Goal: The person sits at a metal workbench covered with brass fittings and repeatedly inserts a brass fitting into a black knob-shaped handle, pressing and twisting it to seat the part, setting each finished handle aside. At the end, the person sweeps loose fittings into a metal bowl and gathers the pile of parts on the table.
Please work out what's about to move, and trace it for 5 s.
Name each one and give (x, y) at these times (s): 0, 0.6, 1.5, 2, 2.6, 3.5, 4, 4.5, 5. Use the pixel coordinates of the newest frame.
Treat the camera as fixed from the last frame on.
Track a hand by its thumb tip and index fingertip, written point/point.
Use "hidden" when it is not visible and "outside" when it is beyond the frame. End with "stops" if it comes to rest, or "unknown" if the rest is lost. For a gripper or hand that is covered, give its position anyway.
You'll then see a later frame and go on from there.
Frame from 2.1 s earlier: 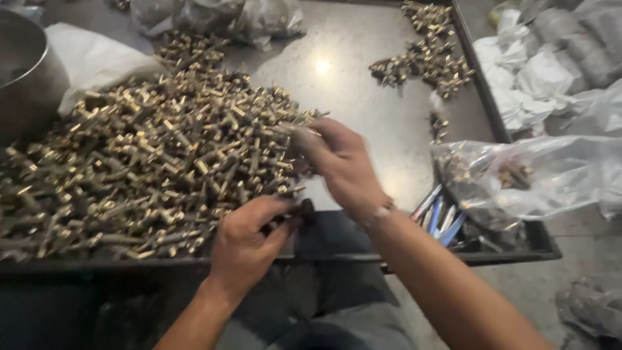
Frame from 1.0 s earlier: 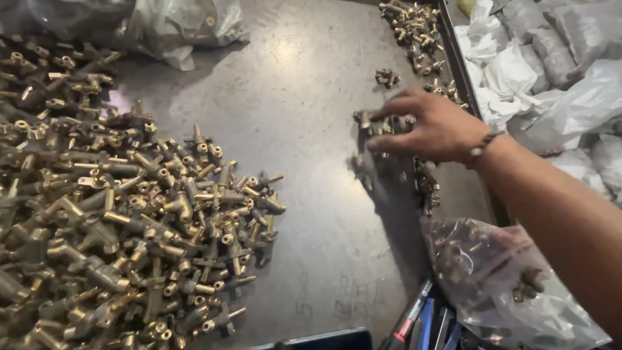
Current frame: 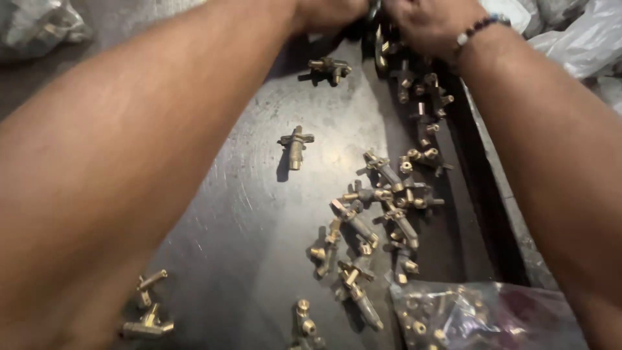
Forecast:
black knob handle: (346, 113) (329, 209) outside outside outside outside outside outside outside
bunch of brass fittings: (387, 24) (341, 243) outside stops
brass valve fitting: hidden hidden hidden (337, 329) outside (406, 149) hidden hidden hidden
left hand: (357, 33)/(357, 26) (322, 211)/(313, 180) outside outside outside outside outside outside outside
right hand: (396, 10)/(405, 21) (361, 202)/(350, 147) (395, 139)/(373, 114) (347, 332)/(334, 291) outside (413, 145)/(423, 155) (425, 80)/(457, 37) (314, 333)/(289, 309) outside

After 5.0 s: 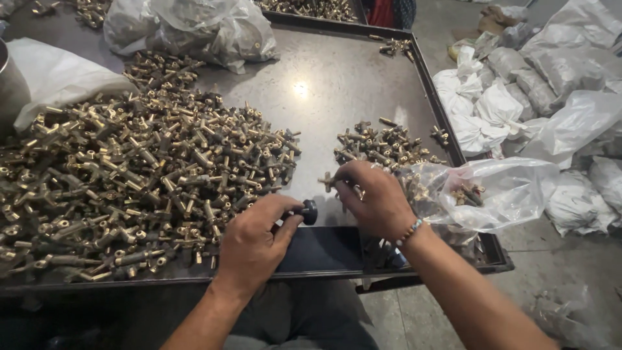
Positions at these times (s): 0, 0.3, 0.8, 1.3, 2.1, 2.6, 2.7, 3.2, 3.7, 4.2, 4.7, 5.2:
black knob handle: (307, 212) (304, 206) (313, 206) (320, 218) (321, 218) (310, 206) (309, 207) (306, 206) (314, 224) (324, 228) (305, 204) (312, 209)
brass valve fitting: (335, 182) (339, 197) (329, 205) (395, 123) hidden hidden hidden hidden hidden hidden hidden hidden
brass valve fitting: hidden hidden hidden hidden (401, 95) (339, 199) (338, 193) (334, 202) (326, 222) (338, 231) hidden hidden
left hand: (300, 218)/(296, 207) (297, 214)/(293, 202) (302, 214)/(299, 201) (309, 225)/(307, 212) (311, 227)/(312, 214) (298, 213)/(296, 203) (299, 215)/(296, 204) (296, 213)/(296, 201) (303, 222)/(307, 217) (304, 235)/(314, 221) (297, 211)/(295, 202) (303, 217)/(301, 206)
right hand: (337, 191)/(338, 184) (346, 200)/(340, 190) (341, 198)/(333, 200) (398, 117)/(404, 115) (404, 77)/(399, 82) (351, 194)/(340, 186) (347, 199)/(337, 191) (344, 207)/(336, 201) (341, 232)/(334, 220) (346, 228)/(337, 228) (340, 140)/(337, 114) (353, 191)/(362, 183)

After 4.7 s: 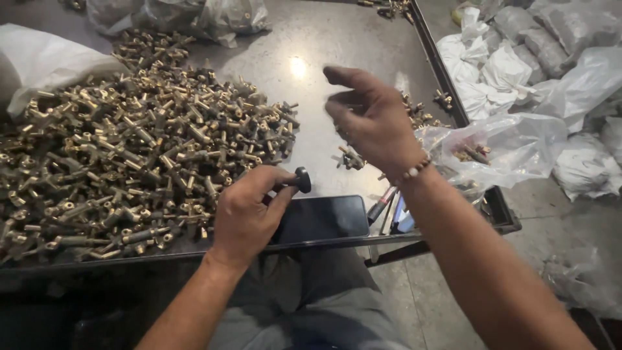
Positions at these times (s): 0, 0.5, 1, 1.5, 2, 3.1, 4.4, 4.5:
black knob handle: (300, 180) (307, 184) (301, 182) (299, 187) (300, 184) (299, 182) (305, 191) (284, 175)
brass valve fitting: (350, 158) (353, 158) (326, 179) (309, 185) (337, 180) hidden hidden hidden
brass valve fitting: hidden hidden hidden hidden hidden (329, 179) (326, 190) (346, 160)
left hand: (293, 188)/(290, 179) (299, 193)/(296, 182) (291, 189)/(292, 179) (286, 190)/(291, 185) (294, 197)/(292, 185) (290, 191)/(285, 180) (292, 203)/(293, 189) (282, 189)/(277, 178)
right hand: (333, 111)/(328, 84) (351, 166)/(360, 158) (336, 189)/(328, 180) (323, 188)/(314, 176) (346, 178)/(340, 179) (344, 182)/(339, 174) (341, 185)/(338, 191) (349, 160)/(344, 161)

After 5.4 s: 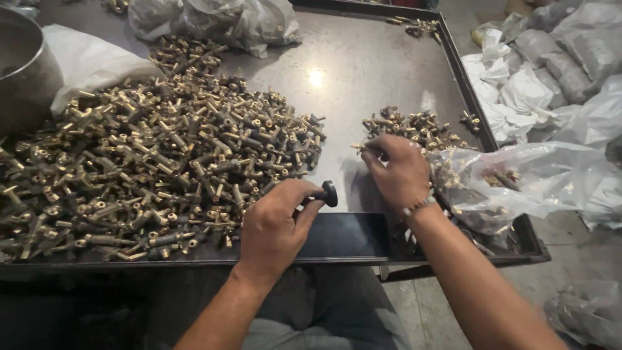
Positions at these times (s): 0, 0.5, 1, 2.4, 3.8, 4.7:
brass valve fitting: (367, 150) (353, 197) (349, 202) hidden hidden hidden
brass valve fitting: hidden hidden hidden (387, 156) (351, 201) (360, 145)
left hand: (320, 201)/(316, 192) (326, 203)/(327, 192) (325, 209)/(328, 196) (322, 197)/(315, 187) (324, 204)/(325, 193) (324, 201)/(324, 191)
right hand: (362, 155)/(370, 150) (358, 206)/(352, 194) (354, 211)/(350, 200) (394, 159)/(392, 153) (359, 205)/(351, 199) (373, 160)/(365, 145)

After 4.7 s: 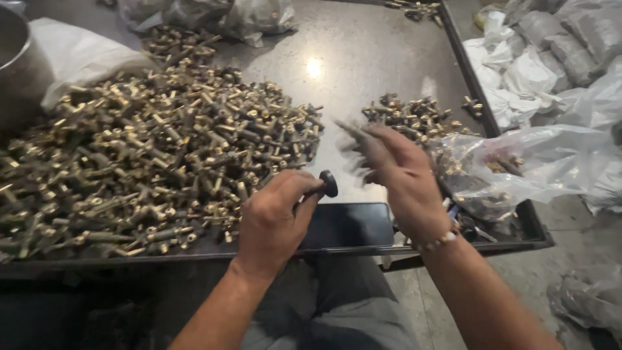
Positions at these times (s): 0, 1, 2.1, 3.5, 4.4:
black knob handle: (327, 184) (323, 189) (331, 196) (317, 185) (333, 198)
brass valve fitting: hidden (365, 153) (346, 196) hidden hidden
brass valve fitting: hidden hidden hidden (341, 185) (350, 196)
left hand: (317, 193)/(315, 183) (315, 199)/(310, 189) (318, 205)/(319, 189) (309, 194)/(305, 182) (321, 209)/(322, 194)
right hand: (365, 149)/(357, 134) (369, 160)/(367, 157) (351, 195)/(347, 199) (355, 190)/(350, 182) (359, 193)/(353, 199)

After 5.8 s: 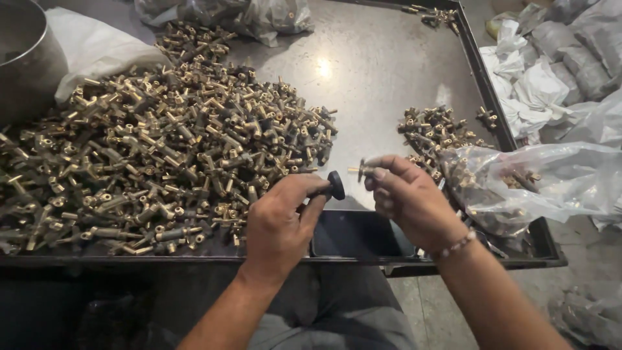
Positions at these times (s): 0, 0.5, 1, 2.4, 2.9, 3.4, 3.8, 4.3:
black knob handle: (334, 186) (339, 194) (337, 201) (338, 198) (336, 194) (343, 201) (345, 203) (338, 209)
brass valve fitting: (366, 171) (359, 193) (352, 203) hidden hidden hidden hidden hidden
brass valve fitting: hidden hidden hidden (424, 135) (403, 153) (363, 201) (359, 204) (352, 208)
left hand: (323, 197)/(322, 183) (329, 203)/(329, 189) (323, 202)/(328, 193) (327, 207)/(329, 195) (327, 202)/(326, 189) (331, 208)/(332, 194) (335, 212)/(337, 197) (326, 209)/(332, 199)
right hand: (379, 170)/(370, 168) (373, 186)/(362, 192) (359, 208)/(354, 198) (414, 144)/(425, 132) (393, 164)/(400, 157) (368, 210)/(366, 199) (365, 216)/(363, 207) (357, 221)/(357, 207)

